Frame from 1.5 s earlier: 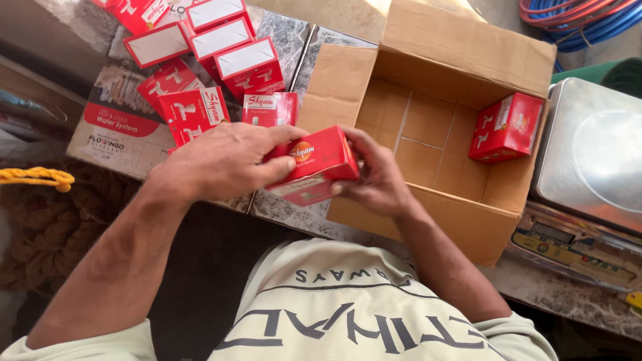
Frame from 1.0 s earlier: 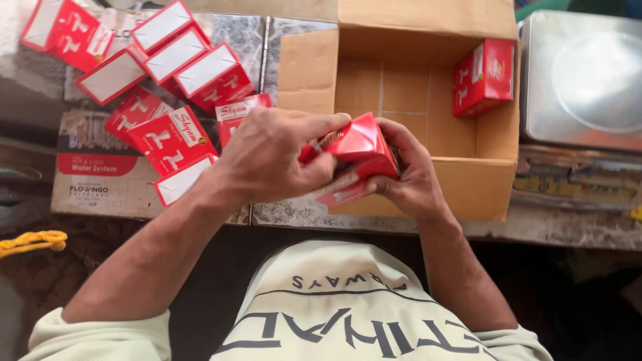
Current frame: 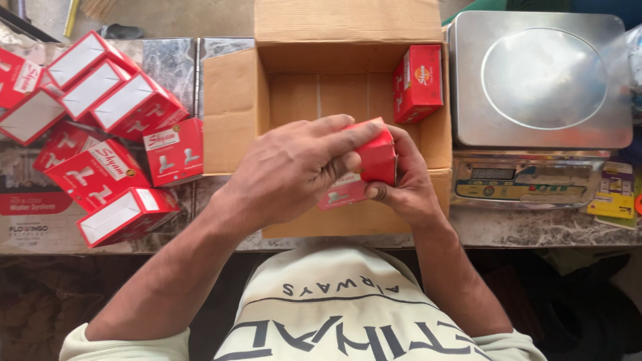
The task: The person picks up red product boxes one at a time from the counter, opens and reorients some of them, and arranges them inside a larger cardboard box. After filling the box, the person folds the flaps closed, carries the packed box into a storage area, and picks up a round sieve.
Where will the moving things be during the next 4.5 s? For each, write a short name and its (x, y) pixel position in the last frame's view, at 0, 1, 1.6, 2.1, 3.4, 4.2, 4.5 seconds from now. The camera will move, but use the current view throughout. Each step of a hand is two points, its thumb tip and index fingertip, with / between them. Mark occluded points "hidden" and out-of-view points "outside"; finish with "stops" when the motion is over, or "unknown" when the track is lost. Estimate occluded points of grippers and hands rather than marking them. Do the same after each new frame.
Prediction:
red Shyam product box: (361, 165) (371, 157) (376, 134) (370, 147) (379, 91) (390, 86) (385, 85)
left hand: (358, 159)/(379, 119) (371, 142)/(375, 114) (376, 152)/(369, 94) (363, 146)/(356, 115) (390, 105)/(366, 83) (403, 112)/(384, 75) (390, 123)/(363, 79)
right hand: (370, 191)/(374, 125) (380, 175)/(377, 117) (399, 148)/(413, 97) (387, 147)/(404, 116) (429, 127)/(443, 108) (412, 133)/(418, 126) (405, 136)/(413, 124)

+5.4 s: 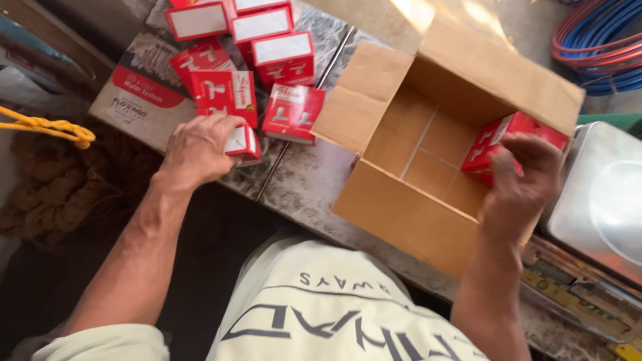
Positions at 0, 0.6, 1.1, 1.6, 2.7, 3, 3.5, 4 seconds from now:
red Shyam product box: (237, 142) (303, 99) (395, 128) (457, 150) (492, 192) (488, 180) (502, 172) (515, 182)
left hand: (241, 163)/(242, 118) (270, 78)/(299, 62) (374, 108)/(384, 64) (439, 155)/(454, 100) (449, 176)/(469, 144) (447, 173)/(467, 130) (478, 167)/(481, 120) (468, 164)/(491, 134)
right hand: (496, 151)/(512, 144) (333, 141)/(360, 85) (397, 155)/(438, 106) (404, 177)/(466, 135) (462, 211)/(496, 170) (457, 202)/(495, 164) (459, 199)/(501, 162) (463, 200)/(506, 164)

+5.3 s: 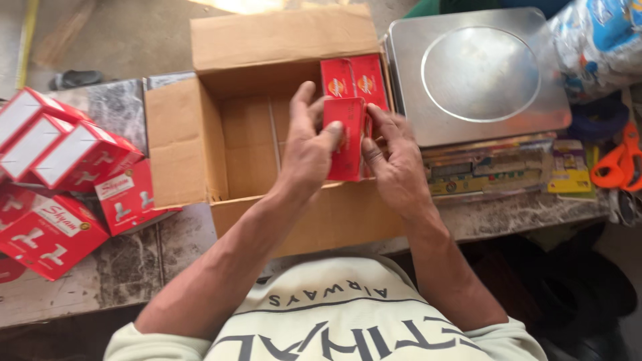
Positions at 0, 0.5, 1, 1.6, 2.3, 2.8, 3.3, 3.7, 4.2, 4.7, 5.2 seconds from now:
red Shyam product box: (344, 138) (377, 141) stops
red Shyam product box: (128, 197) (128, 197) (128, 197) (153, 185) (237, 172) (292, 181) (291, 177) (299, 171) (303, 159) (314, 169) (321, 158)
left hand: (335, 118)/(313, 80) (381, 142)/(385, 149) (330, 153)/(331, 139) (185, 184)/(109, 169) (249, 188)/(194, 166) (284, 207)/(286, 142) (274, 158)/(294, 138) (298, 158)/(306, 118) (320, 190)/(304, 116) (309, 191)/(337, 133) (313, 157)/(320, 109)
right hand: (365, 142)/(372, 109) (386, 150)/(392, 125) (380, 141)/(389, 118) (278, 180)/(275, 157) (250, 212)/(264, 142) (307, 202)/(306, 135) (324, 202)/(314, 136) (322, 187)/(318, 121) (323, 175)/(323, 116) (327, 178)/(328, 118) (347, 164)/(357, 127)

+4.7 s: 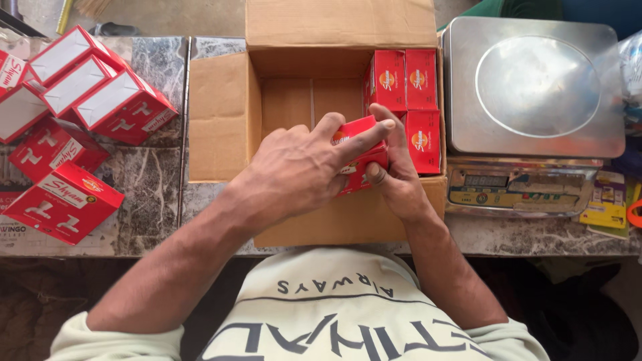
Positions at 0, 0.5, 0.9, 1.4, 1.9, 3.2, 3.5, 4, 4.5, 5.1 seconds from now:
red Shyam product box: (359, 153) (365, 144) (370, 145) (378, 151) (380, 151) (377, 146) stops
red Shyam product box: (64, 203) (64, 203) (64, 203) (64, 203) (64, 203) (200, 165) (293, 158) (340, 159) (357, 150) (345, 142)
left hand: (346, 177)/(387, 121) (354, 143)/(371, 95) (362, 140)/(358, 96) (379, 173)/(357, 117) (384, 163)/(383, 149) (172, 175)/(167, 103) (255, 167)/(246, 93) (301, 154)/(315, 92) (335, 154)/(335, 72) (317, 105)/(325, 94)
right hand: (368, 166)/(377, 105) (388, 156)/(406, 119) (406, 156)/(426, 126) (410, 153)/(426, 129) (415, 154)/(429, 133) (235, 184)/(240, 109) (298, 174)/(334, 113) (390, 142)/(357, 124) (399, 138)/(364, 119) (389, 135)/(368, 109)

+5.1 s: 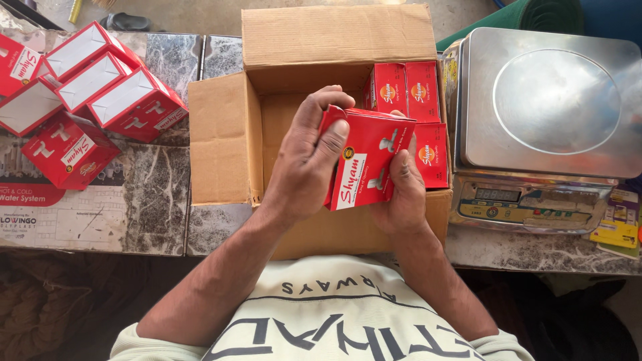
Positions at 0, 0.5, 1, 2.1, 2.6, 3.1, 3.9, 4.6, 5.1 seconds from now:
red Shyam product box: (365, 157) (367, 163) (368, 166) (371, 147) (347, 97) (355, 100) stops
red Shyam product box: (136, 105) (136, 105) (136, 105) (136, 105) (136, 105) (136, 105) (154, 104) (316, 143) (337, 164)
left hand: (340, 121)/(347, 108) (346, 132)/(365, 115) (332, 127)/(368, 116) (373, 182)/(359, 89) (362, 113)/(333, 64) (349, 152)/(328, 101) (157, 127)/(117, 76) (278, 125)/(293, 114) (346, 159)/(313, 112)
right hand: (409, 150)/(387, 121) (411, 154)/(395, 117) (416, 156)/(400, 124) (397, 143)/(371, 129) (436, 148)/(445, 114) (443, 151)/(453, 134) (392, 165)/(408, 142) (357, 178)/(378, 113) (349, 184)/(362, 144)

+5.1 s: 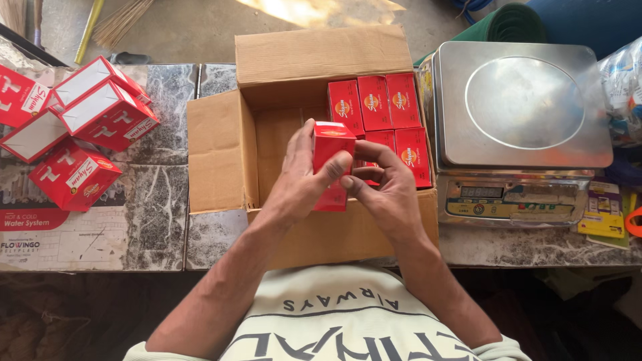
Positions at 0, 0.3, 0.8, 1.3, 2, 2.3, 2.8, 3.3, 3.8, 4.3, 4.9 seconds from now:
red Shyam product box: (332, 165) (336, 160) (322, 155) (323, 159) (329, 163) (330, 167) (331, 166) (315, 179) (314, 173) (335, 170) (319, 172)
left hand: (341, 159)/(307, 119) (331, 168)/(321, 120) (333, 167)/(304, 107) (323, 176)/(301, 109) (337, 171)/(322, 133) (322, 178)/(316, 131) (343, 174)/(325, 137) (326, 168)/(316, 136) (326, 154)/(310, 136) (341, 166)/(320, 143) (307, 170)/(317, 143)
right hand: (344, 181)/(354, 145) (334, 183)/(345, 145) (334, 177)/(342, 136) (338, 175)/(346, 133) (342, 175)/(351, 137) (343, 182)/(352, 140) (346, 179)/(354, 142) (338, 183)/(341, 154) (324, 185)/(334, 150) (355, 181)/(361, 160) (401, 169)/(409, 156)

